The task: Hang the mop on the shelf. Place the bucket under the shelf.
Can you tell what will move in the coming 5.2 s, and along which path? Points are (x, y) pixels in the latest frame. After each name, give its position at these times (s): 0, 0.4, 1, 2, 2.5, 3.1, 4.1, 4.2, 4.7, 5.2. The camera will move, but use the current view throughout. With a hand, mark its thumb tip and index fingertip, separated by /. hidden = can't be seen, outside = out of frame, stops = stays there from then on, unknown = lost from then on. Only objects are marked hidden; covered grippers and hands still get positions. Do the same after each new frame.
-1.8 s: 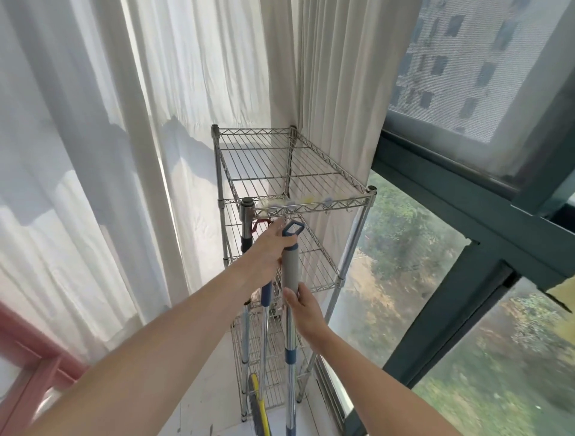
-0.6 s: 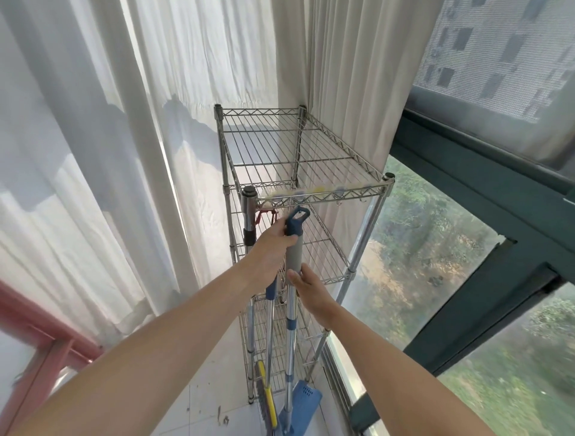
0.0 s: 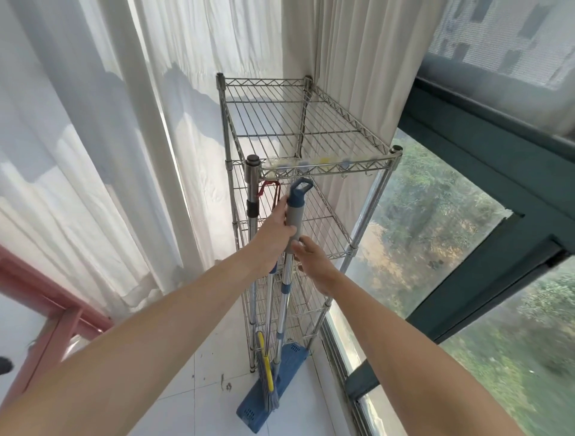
blue flat mop with gray grip: (286, 289) (283, 288) (281, 292) (249, 357) hidden hidden hidden hidden hidden hidden
left hand: (294, 231)/(289, 195) (292, 235)/(291, 203) (287, 239)/(286, 220) outside unknown
right hand: (292, 241)/(286, 240) (294, 240)/(286, 237) (315, 248)/(314, 240) outside unknown

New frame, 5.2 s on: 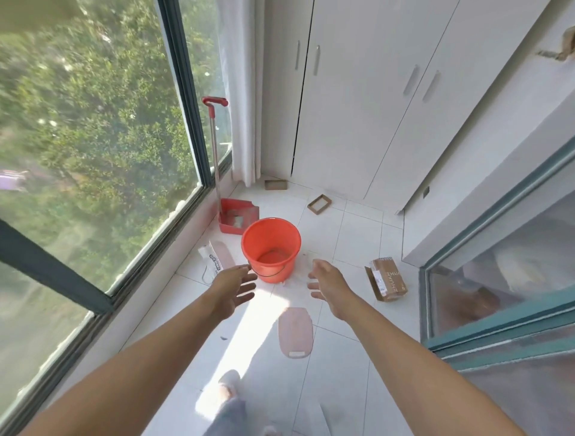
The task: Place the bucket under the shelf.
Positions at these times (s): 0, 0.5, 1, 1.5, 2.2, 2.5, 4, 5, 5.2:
red plastic bucket: (271, 249) (271, 249) (271, 249) (271, 251) (271, 255) (267, 232) (181, 238) outside outside
left hand: (247, 269)/(253, 267) (250, 212)/(255, 214) (249, 205)/(251, 206) (248, 235)/(245, 237) (249, 245)/(247, 245) (246, 221)/(239, 218) (177, 256)/(159, 248) outside outside
right hand: (314, 263)/(308, 266) (301, 208)/(297, 213) (297, 208)/(297, 215) (292, 233)/(296, 234) (297, 242)/(296, 239) (295, 218)/(294, 214) (231, 195)/(222, 189) (93, 402)/(66, 416) outside

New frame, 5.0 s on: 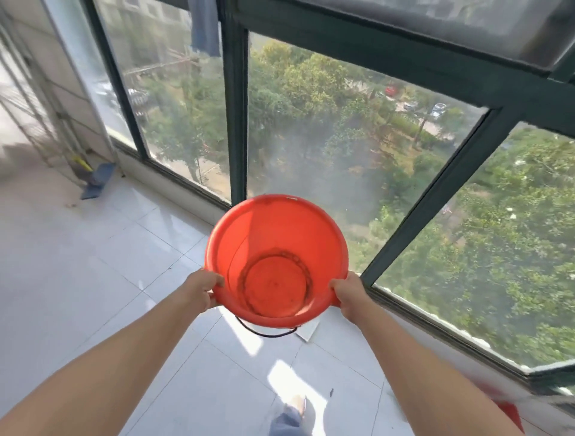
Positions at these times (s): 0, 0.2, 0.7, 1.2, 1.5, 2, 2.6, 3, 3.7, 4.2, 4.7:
red plastic bucket: (277, 262) (245, 250) (176, 207) (76, 205) outside outside outside outside outside outside outside
left hand: (219, 290)/(224, 272) (190, 284)/(194, 267) (133, 246)/(129, 233) (30, 251)/(24, 236) outside outside outside outside outside outside outside
right hand: (331, 289)/(328, 276) (300, 268)/(295, 257) (230, 205)/(227, 199) (136, 193)/(125, 191) (66, 174)/(55, 169) (28, 148)/(23, 146) outside outside outside outside outside

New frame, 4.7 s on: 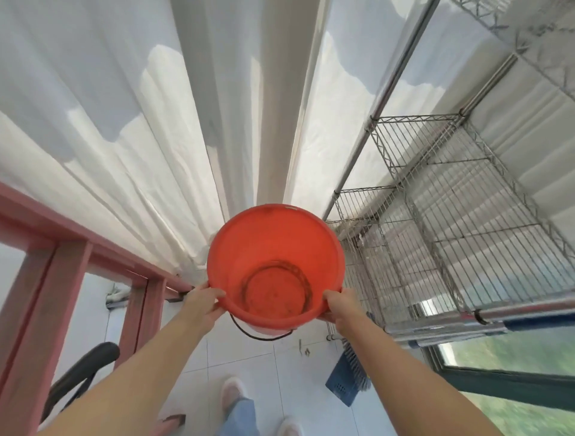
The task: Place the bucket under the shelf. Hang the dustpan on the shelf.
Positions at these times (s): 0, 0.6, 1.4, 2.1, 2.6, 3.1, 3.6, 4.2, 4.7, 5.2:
red plastic bucket: (276, 268) (278, 259) (278, 252) (277, 251) (277, 251) (277, 251) (277, 251) hidden hidden hidden
left hand: (224, 297)/(227, 278) (245, 273)/(248, 262) (255, 270)/(257, 259) (257, 258)/(256, 247) (260, 250)/(266, 241) (326, 297)/(332, 285) outside unknown
right hand: (323, 301)/(320, 294) (304, 283)/(305, 278) (297, 273)/(300, 269) (299, 257)/(301, 251) (320, 263)/(321, 261) (391, 325)/(391, 318) outside unknown

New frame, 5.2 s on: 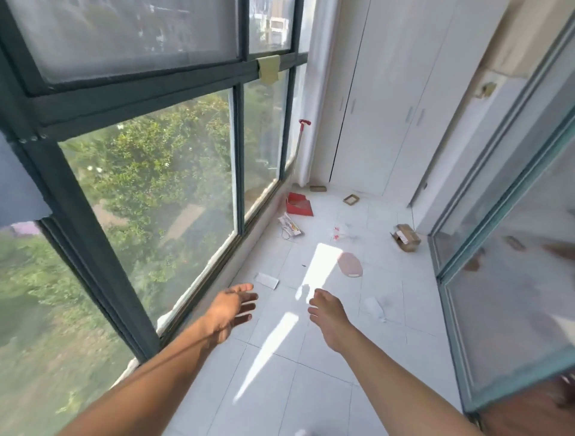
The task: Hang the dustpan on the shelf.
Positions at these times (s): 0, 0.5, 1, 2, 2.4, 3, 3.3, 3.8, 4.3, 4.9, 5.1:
red long-handled dustpan: (298, 204) (298, 204) (298, 204) (298, 204) (298, 204) (320, 132) (316, 137) (315, 136) (334, 130) (365, 139) (361, 139)
left hand: (247, 294)/(252, 288) (313, 228)/(318, 222) (328, 196)/(332, 193) (335, 148)/(337, 147) (335, 134)/(336, 134) (313, 111)/(315, 112) (307, 117)/(305, 113) (309, 128)/(309, 129) (313, 119)/(312, 120) (341, 125)/(339, 127) (343, 128)/(339, 129)
right hand: (315, 300)/(314, 298) (364, 229)/(365, 228) (366, 200)/(365, 202) (363, 152)/(364, 149) (361, 138)/(360, 142) (344, 133)/(342, 138) (341, 132)/(339, 133) (336, 136)/(335, 138) (335, 140)/(332, 143) (341, 154)/(340, 154) (339, 157)/(337, 157)

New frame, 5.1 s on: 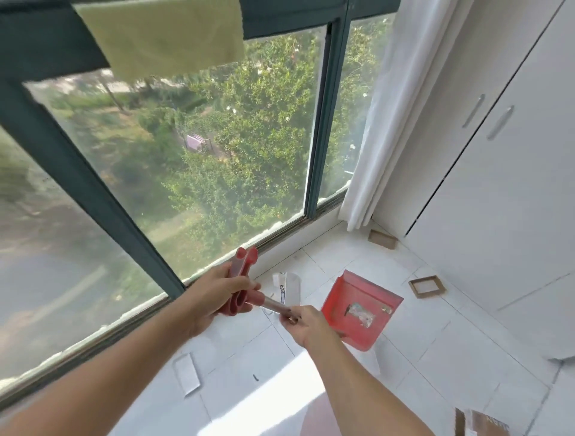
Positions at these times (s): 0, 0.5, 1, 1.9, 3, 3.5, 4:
red long-handled dustpan: (358, 308) (264, 313) (110, 405) outside outside outside outside
left hand: (256, 287)/(254, 276) outside unknown
right hand: (284, 314)/(287, 305) (132, 405)/(131, 395) outside unknown

